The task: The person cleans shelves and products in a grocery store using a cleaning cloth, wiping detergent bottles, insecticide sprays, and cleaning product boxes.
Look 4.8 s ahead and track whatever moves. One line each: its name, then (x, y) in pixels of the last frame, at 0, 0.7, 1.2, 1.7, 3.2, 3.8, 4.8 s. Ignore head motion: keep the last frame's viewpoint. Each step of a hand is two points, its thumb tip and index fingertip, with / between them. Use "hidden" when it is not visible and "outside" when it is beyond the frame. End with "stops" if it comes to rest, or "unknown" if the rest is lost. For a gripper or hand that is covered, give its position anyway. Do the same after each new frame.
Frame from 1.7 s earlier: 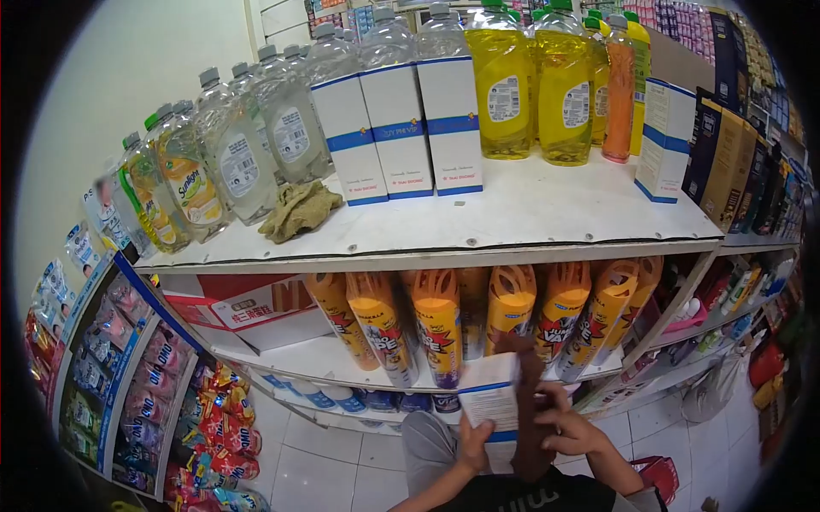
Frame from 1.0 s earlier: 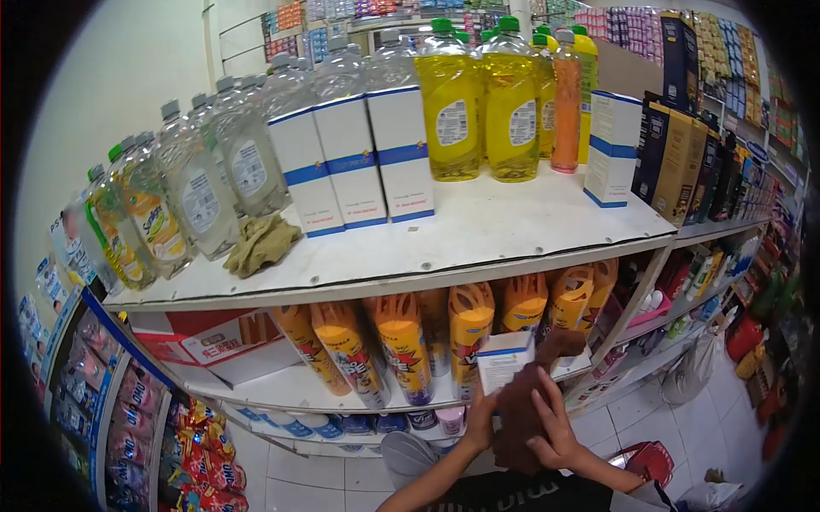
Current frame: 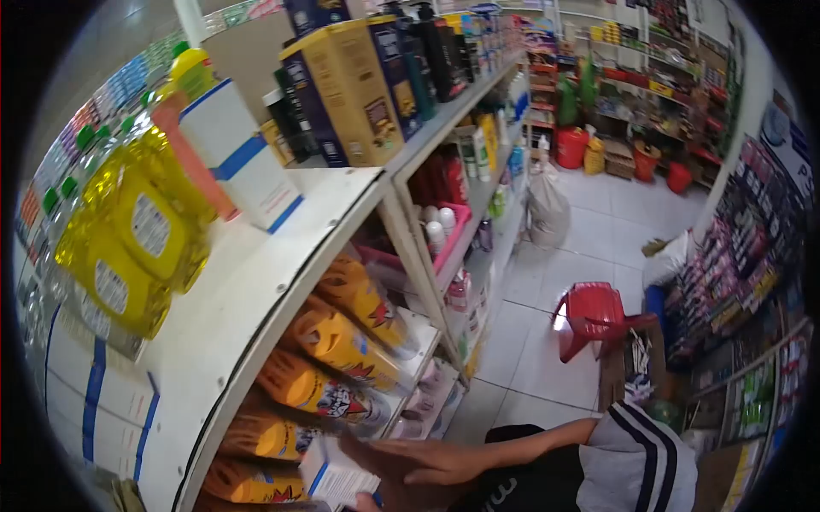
brown cleaning cloth: (404, 476) (407, 477) (415, 469) (414, 461) (460, 473) hidden (266, 342)
white box with blue stripe: (340, 476) (342, 488) (349, 464) (337, 462) (385, 490) (401, 439) (116, 342)
left hand: (377, 481)/(362, 467) (411, 479)/(348, 506) (396, 474)/(327, 492) (382, 472)/(325, 479) (392, 471)/(340, 477) outside (214, 492)/(173, 485)
right hand: (406, 481)/(377, 442) (396, 466)/(382, 457) (409, 463)/(408, 459) (402, 468)/(378, 419) (434, 464)/(425, 456) (449, 468)/(388, 429) (164, 371)/(155, 316)

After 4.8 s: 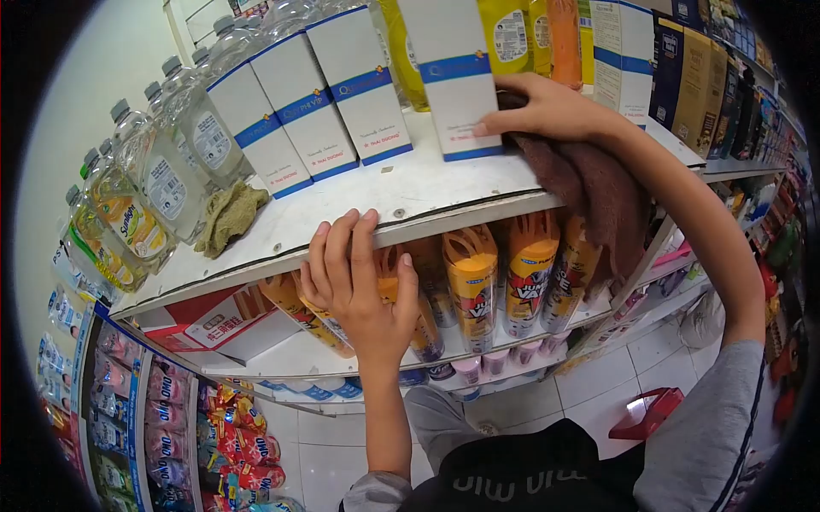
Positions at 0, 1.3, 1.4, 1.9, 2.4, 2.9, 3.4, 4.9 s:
brown cleaning cloth: (592, 192) (586, 187) (586, 187) (586, 188) (600, 183) (665, 163) hidden (534, 398)
white box with blue stripe: (455, 70) (423, 89) (423, 88) (420, 90) (417, 81) stops
white box with blue stripe: (621, 61) (621, 61) (621, 61) (621, 61) (621, 61) (615, 74) (681, 293) (505, 406)
left hand: (401, 261)/(371, 219) (394, 262)/(375, 215) (391, 264)/(373, 215) (390, 268)/(372, 215) (391, 271)/(375, 217) (394, 268)/(374, 218) (601, 337)/(611, 260) (514, 421)/(486, 367)
right hand: (484, 131)/(481, 93) (464, 115)/(466, 108) (463, 117)/(465, 108) (461, 123)/(463, 110) (509, 62)/(533, 49) (613, 36)/(644, 6) (691, 347)/(745, 241) (548, 410)/(532, 361)

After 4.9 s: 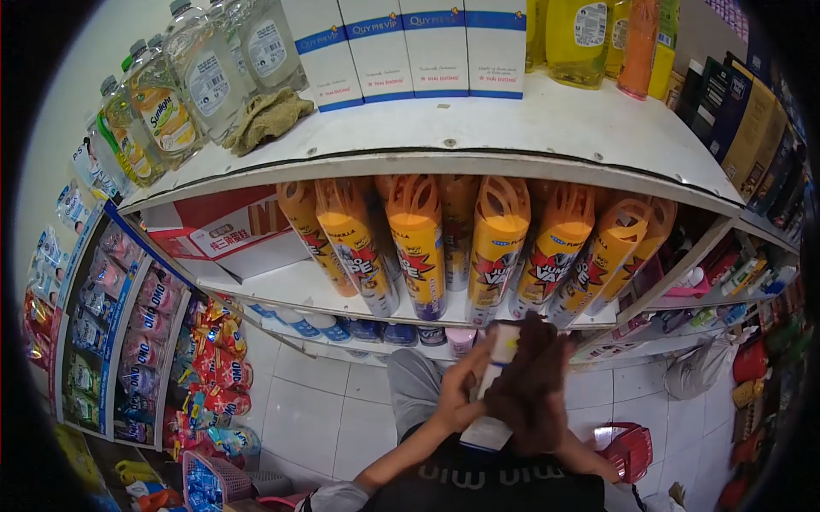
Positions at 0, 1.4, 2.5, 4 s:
brown cleaning cloth: (528, 381) (521, 362) (519, 399) (493, 366)
white box with blue stripe: (493, 384) (478, 406) (473, 365) (479, 404)
left hand: (502, 399)/(489, 334) (477, 380)/(496, 355) (450, 365)/(429, 313) (469, 418)/(451, 355)
right hand: (540, 397)/(535, 343) (531, 363)/(532, 343) (484, 404)/(481, 379) (485, 383)/(478, 361)

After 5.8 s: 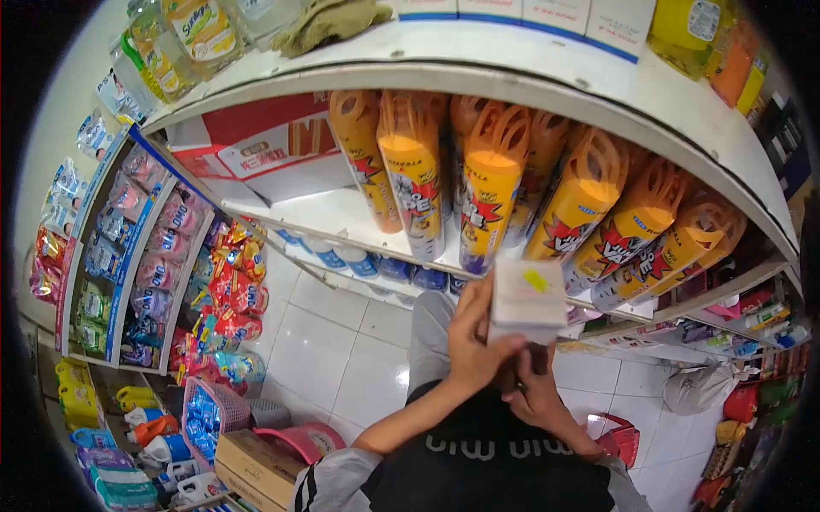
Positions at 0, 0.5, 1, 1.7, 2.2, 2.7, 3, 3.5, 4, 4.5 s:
brown cleaning cloth: (525, 365) (664, 435) hidden (715, 76) (754, 137) hidden hidden hidden (449, 333) (415, 433)
white box with blue stripe: (528, 305) (705, 396) hidden (666, 19) (671, 19) stops
left hand: (531, 336)/(498, 276) (662, 333)/(680, 228) (619, 164)/(633, 95) (608, 156)/(626, 100) (597, 210)/(626, 138) (445, 319)/(445, 282) (433, 326)/(434, 301) outside (378, 302)/(388, 302) (436, 278)/(432, 269)
right hand: (494, 392)/(501, 348) (695, 415)/(734, 376) unknown

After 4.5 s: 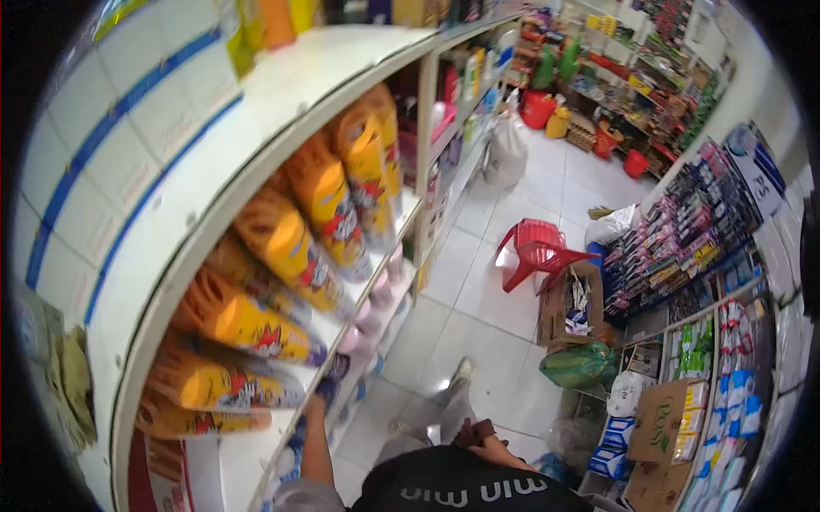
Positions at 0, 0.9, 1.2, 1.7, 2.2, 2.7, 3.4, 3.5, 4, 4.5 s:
brown cleaning cloth: (474, 435) (359, 427) (371, 473) outside outside (369, 508) (392, 482) (392, 474) (370, 466) (351, 464)
dark blue bottle with white cap: hidden (330, 452) (334, 492) outside outside outside outside (340, 509) outside outside
left hand: (323, 391)/(314, 392) (317, 436)/(315, 434) (325, 499)/(315, 491) outside outside outside outside outside outside outside
right hand: (468, 450)/(472, 431) (367, 470)/(348, 453) (374, 481)/(343, 448) outside/(332, 508) outside/(330, 505) (345, 505)/(337, 490) (360, 460)/(354, 474) (362, 455)/(360, 465) (332, 447)/(332, 451) (322, 462)/(313, 457)

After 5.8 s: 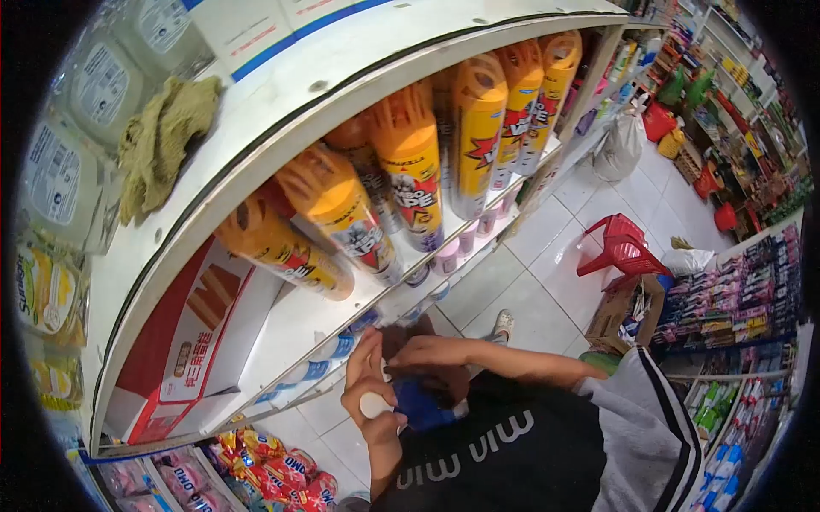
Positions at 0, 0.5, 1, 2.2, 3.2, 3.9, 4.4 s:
brown cleaning cloth: (429, 371) (473, 369) (496, 361) (533, 367) (533, 362) (440, 324) (405, 355)
dark blue bottle with white cap: (415, 402) (454, 376) (426, 334) hidden hidden hidden hidden
dark blue bottle with white cap: hidden hidden hidden hidden (372, 332) (434, 366) (421, 377)
left hand: (406, 416)/(397, 399) (456, 376)/(447, 358) (417, 332)/(403, 333) (367, 300)/(354, 294) (377, 359)/(367, 350) (442, 366)/(440, 367) (434, 387)/(432, 390)
right hand: (399, 364)/(387, 365) (462, 393)/(442, 377) (492, 343)/(486, 350) (547, 346)/(533, 364) (552, 349)/(537, 351) (442, 354)/(436, 337) (423, 357)/(411, 343)

